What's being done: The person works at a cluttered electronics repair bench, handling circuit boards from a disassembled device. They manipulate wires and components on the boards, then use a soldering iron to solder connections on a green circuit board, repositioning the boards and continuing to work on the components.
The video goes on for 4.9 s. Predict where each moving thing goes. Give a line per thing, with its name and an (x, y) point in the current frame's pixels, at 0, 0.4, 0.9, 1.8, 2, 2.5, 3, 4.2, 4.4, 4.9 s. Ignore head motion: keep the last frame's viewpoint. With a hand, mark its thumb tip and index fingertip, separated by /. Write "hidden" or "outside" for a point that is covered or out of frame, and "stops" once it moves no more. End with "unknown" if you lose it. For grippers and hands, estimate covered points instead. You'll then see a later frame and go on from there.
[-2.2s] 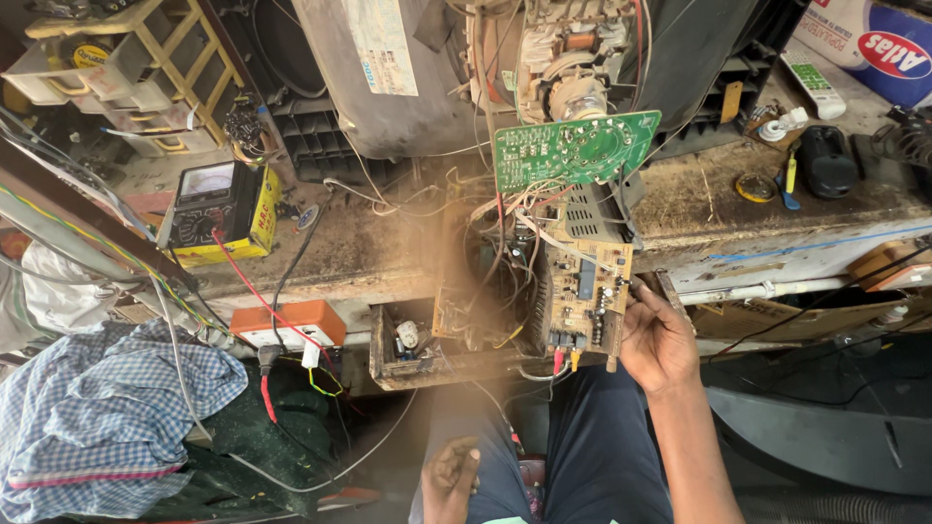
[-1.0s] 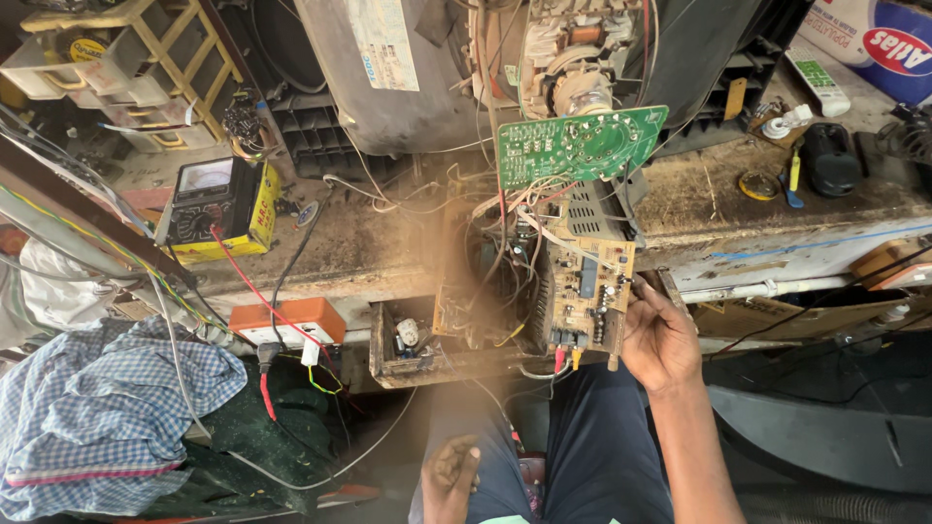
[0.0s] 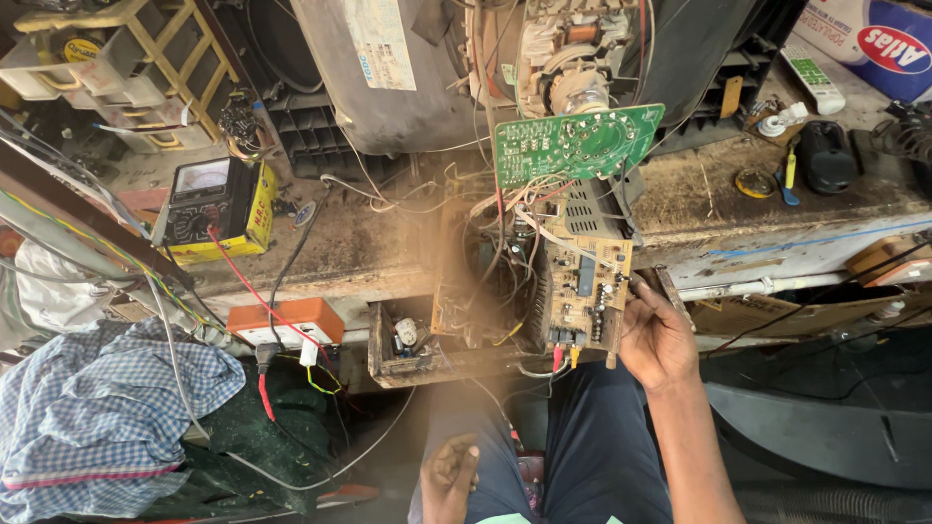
orange circuit board with green underside: hidden hidden hidden hidden hidden hidden hidden (702, 338) (692, 363) (697, 486)
left hand: (475, 450)/(474, 438) (475, 450)/(476, 438) (476, 451)/(476, 439) (467, 459)/(466, 447) (466, 460)/(465, 448) (465, 464)/(463, 453) (457, 466)/(455, 451) (464, 463)/(462, 452) (486, 471)/(485, 456) (634, 500)/(603, 446)
right hand: (645, 290)/(628, 268) (644, 289)/(627, 271) (645, 291)/(631, 271) (635, 292)/(621, 273) (635, 292)/(624, 275) (632, 292)/(614, 272) (733, 340)/(733, 336) (725, 380)/(711, 376) (745, 435)/(729, 431) outside

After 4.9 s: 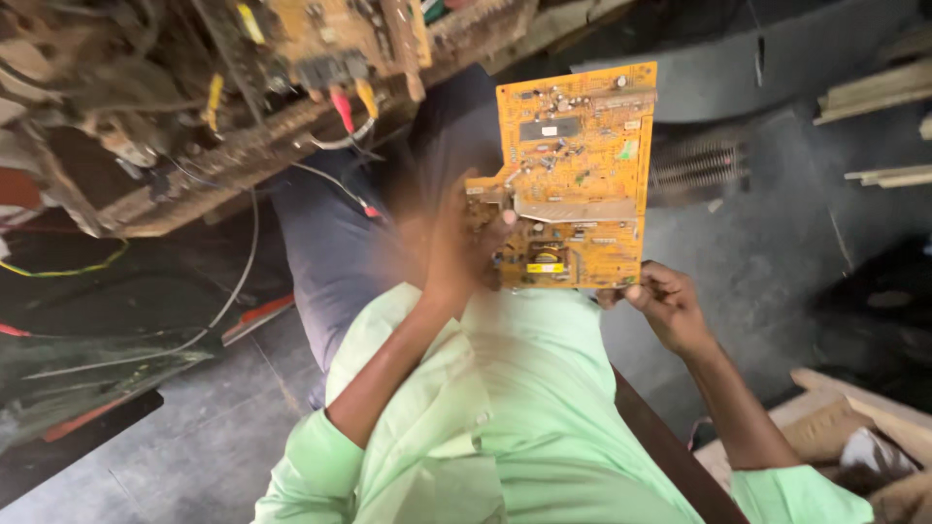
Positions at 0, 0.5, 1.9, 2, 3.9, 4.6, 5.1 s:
orange circuit board with green underside: (571, 182) (554, 183) (541, 200) (540, 200) (504, 236) (511, 239) (522, 230)
left hand: (511, 220)/(476, 178) (488, 217)/(456, 167) (466, 205)/(463, 178) (471, 200)/(467, 175) (486, 188)/(500, 140) (491, 213)/(508, 174) (497, 199)/(510, 179)
right hand: (626, 291)/(614, 285) (604, 295)/(594, 287) (559, 189)/(627, 116) (556, 190)/(627, 118) outside outside unknown

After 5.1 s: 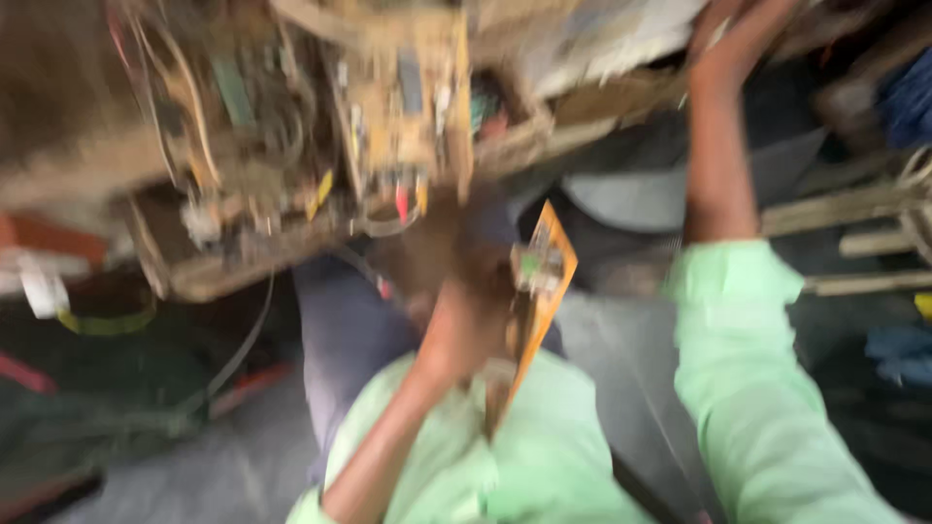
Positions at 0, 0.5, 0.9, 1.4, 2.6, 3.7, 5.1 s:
orange circuit board with green underside: (530, 313) (482, 314) (445, 298) (437, 298) (439, 298) (439, 298) (486, 331)
black-handled soldering iron: (776, 88) (639, 205) (556, 277) (529, 277) (521, 281) (521, 283) outside
left hand: (508, 285)/(520, 269) (478, 271)/(485, 244) (440, 284)/(443, 260) (433, 289)/(437, 269) (431, 275)/(435, 254) (421, 271)/(428, 254) (479, 275)/(486, 256)

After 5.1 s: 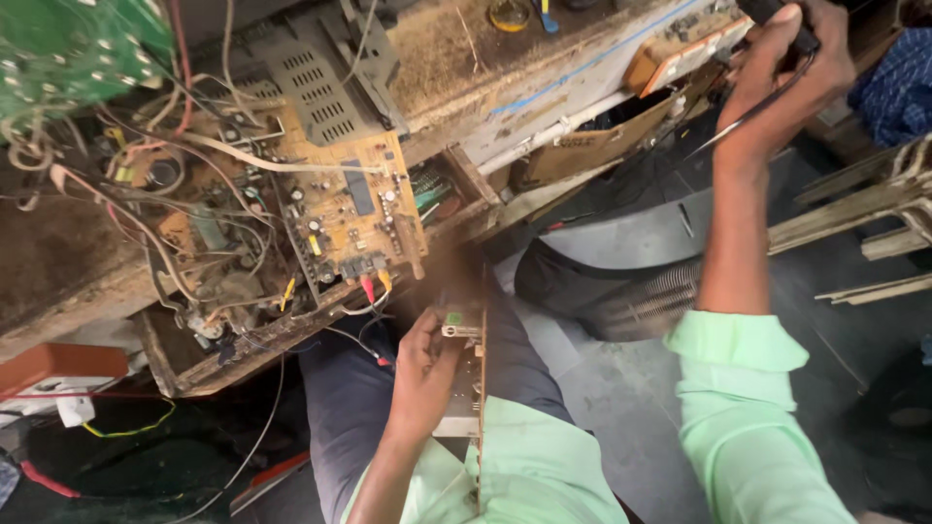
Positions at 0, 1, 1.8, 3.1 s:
orange circuit board with green underside: (473, 393) (568, 323) (530, 203) hidden
black-handled soldering iron: (772, 15) hidden outside hidden
left hand: (459, 339)/(464, 320) (527, 319)/(521, 297) (492, 337)/(488, 342) (456, 324)/(459, 306)
right hand: (784, 27)/(781, 4) (573, 365)/(573, 327) (579, 186)/(561, 172) (495, 311)/(488, 307)

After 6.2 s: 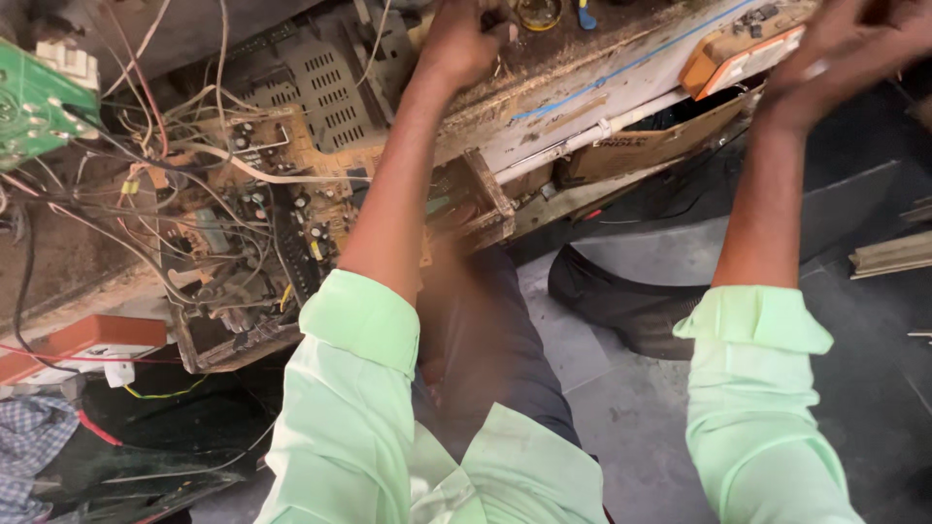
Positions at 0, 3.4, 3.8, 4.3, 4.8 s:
black-handled soldering iron: hidden (686, 118) (690, 122) (815, 61) hidden

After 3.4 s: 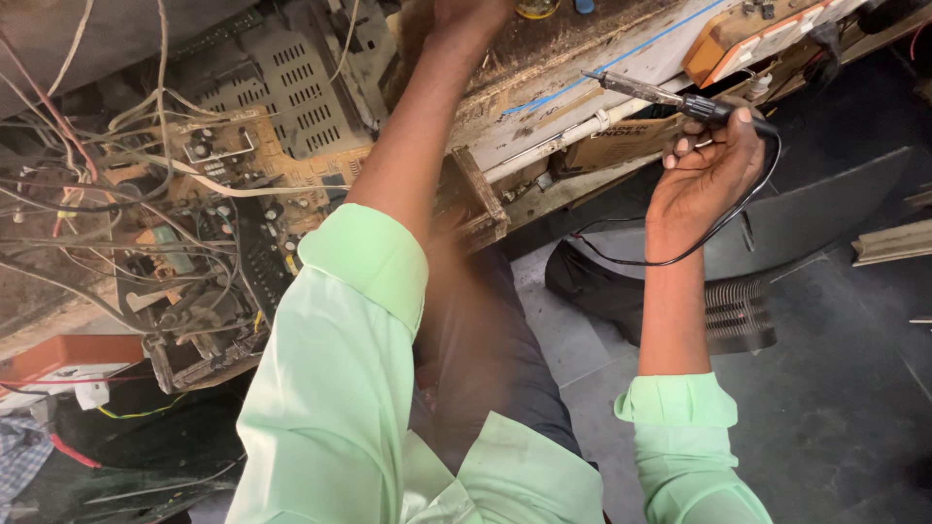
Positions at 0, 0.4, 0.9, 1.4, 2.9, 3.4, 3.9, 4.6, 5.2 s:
large tan circuit board with wires and black heatsink: (233, 233) (233, 233) (233, 233) (233, 233) (233, 233) (233, 233) (233, 233) (310, 199) (334, 194)
black-handled soldering iron: (692, 105) (696, 109) (837, 43) hidden hidden hidden hidden hidden hidden
cable with red and yellow RCA plugs: hidden hidden hidden hidden (398, 262) (398, 262) (398, 262) (504, 257) (521, 296)
right hand: (751, 117)/(725, 118) (756, 124)/(732, 117) (870, 92)/(883, 65) outside/(800, 6) (663, 143)/(668, 143) (615, 167)/(620, 172) unknown

